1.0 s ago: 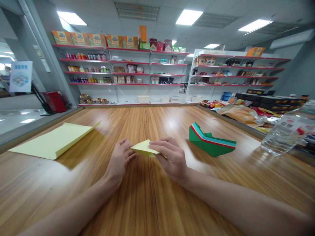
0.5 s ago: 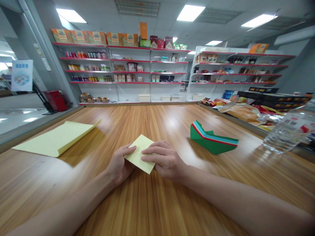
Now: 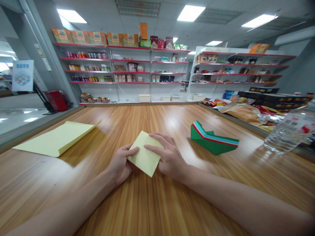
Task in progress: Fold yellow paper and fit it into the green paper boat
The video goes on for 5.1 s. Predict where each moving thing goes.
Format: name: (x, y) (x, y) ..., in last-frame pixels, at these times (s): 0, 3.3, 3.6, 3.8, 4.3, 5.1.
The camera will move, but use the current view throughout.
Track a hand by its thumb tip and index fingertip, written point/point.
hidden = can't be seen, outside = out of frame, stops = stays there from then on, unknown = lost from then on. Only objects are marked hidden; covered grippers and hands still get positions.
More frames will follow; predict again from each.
small folded yellow paper: (146, 153) (143, 148) (145, 149) (147, 153) (144, 141) (144, 143)
left hand: (140, 148)/(143, 140) (137, 144)/(137, 138) (140, 144)/(139, 139) (144, 147)/(144, 142) (142, 146)/(145, 142) (140, 142)/(141, 137)

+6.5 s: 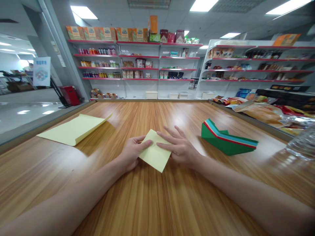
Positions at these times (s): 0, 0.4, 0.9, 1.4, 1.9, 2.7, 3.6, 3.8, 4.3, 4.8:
left hand: (154, 140)/(156, 138) (154, 142)/(157, 139) (154, 142)/(158, 136) (154, 142)/(154, 130) (156, 144)/(157, 148) (155, 146)/(161, 151) (159, 152)/(161, 155) (158, 147)/(159, 156) (157, 144)/(158, 150) (155, 142)/(156, 149)
right hand: (171, 148)/(156, 145) (171, 146)/(157, 143) (169, 152)/(154, 154) (165, 151)/(158, 149) (163, 147)/(160, 145) (165, 153)/(166, 152) (163, 152)/(165, 158) (164, 151)/(165, 156) (165, 145)/(164, 148) (172, 136)/(169, 149)

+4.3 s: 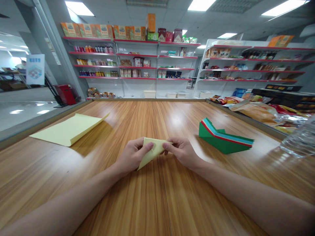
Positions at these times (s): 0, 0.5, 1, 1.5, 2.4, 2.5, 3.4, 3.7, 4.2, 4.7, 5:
right hand: (163, 145)/(162, 147) (169, 136)/(166, 149) (165, 140)/(163, 149) (165, 140)/(163, 147) (171, 134)/(167, 149) (167, 137)/(168, 152) (168, 136)/(168, 155) (170, 134)/(168, 152) (173, 132)/(170, 153) (167, 137)/(169, 156) (164, 139)/(164, 159)

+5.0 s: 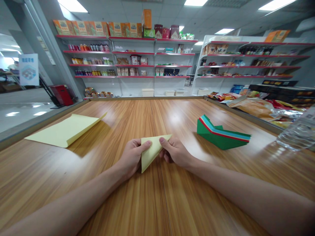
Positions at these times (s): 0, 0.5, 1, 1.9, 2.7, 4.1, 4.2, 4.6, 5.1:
small folded yellow paper: (152, 149) (152, 149) (155, 156) (155, 156) (155, 153) (157, 150) stops
left hand: (154, 142)/(156, 146) (154, 143)/(156, 147) (156, 148)/(160, 154) (156, 149)/(158, 155) (155, 146)/(161, 149) (157, 145)/(160, 151) (156, 145)/(159, 152) stops
right hand: (161, 137)/(162, 157) (160, 140)/(161, 159) (161, 139)/(165, 159) (159, 146)/(168, 165) (166, 136)/(165, 159) (165, 137)/(165, 159) (161, 144)/(166, 162) (158, 148)/(169, 165) (157, 150)/(169, 167)

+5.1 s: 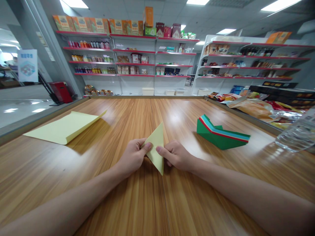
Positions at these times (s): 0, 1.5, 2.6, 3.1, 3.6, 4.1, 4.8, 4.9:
small folded yellow paper: (157, 148) (153, 144) (148, 137) (146, 135) stops
left hand: (156, 143)/(157, 152) (152, 140)/(154, 147) (148, 136)/(149, 144) (145, 134)/(147, 142) (144, 133)/(146, 139) (146, 135)/(149, 142) (147, 135)/(144, 145) (146, 135)/(145, 143)
right hand: (157, 149)/(169, 165) (155, 151)/(168, 165) (154, 151)/(163, 164) (155, 151)/(164, 164) (167, 134)/(166, 158) (156, 146)/(160, 164) (155, 151)/(164, 164) (156, 149)/(163, 164)

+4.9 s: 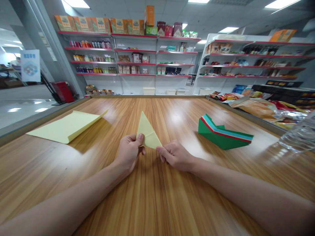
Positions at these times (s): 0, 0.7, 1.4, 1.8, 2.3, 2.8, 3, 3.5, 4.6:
small folded yellow paper: (148, 134) (147, 134) (154, 142) (157, 148) (158, 154) (158, 157) (157, 160) stops
left hand: (147, 134)/(147, 143) (146, 135)/(147, 142) (153, 139)/(152, 151) (156, 142)/(154, 154) (159, 146)/(155, 157) (160, 149)/(158, 159) (161, 152)/(157, 163) (161, 151)/(160, 161) (161, 152)/(160, 162)
right hand: (157, 149)/(164, 163) (158, 149)/(167, 162) (157, 155)/(163, 168) (156, 159)/(168, 170) (157, 154)/(171, 168) (159, 149)/(171, 165) (158, 153)/(169, 170) (160, 145)/(170, 161) (170, 130)/(175, 148)

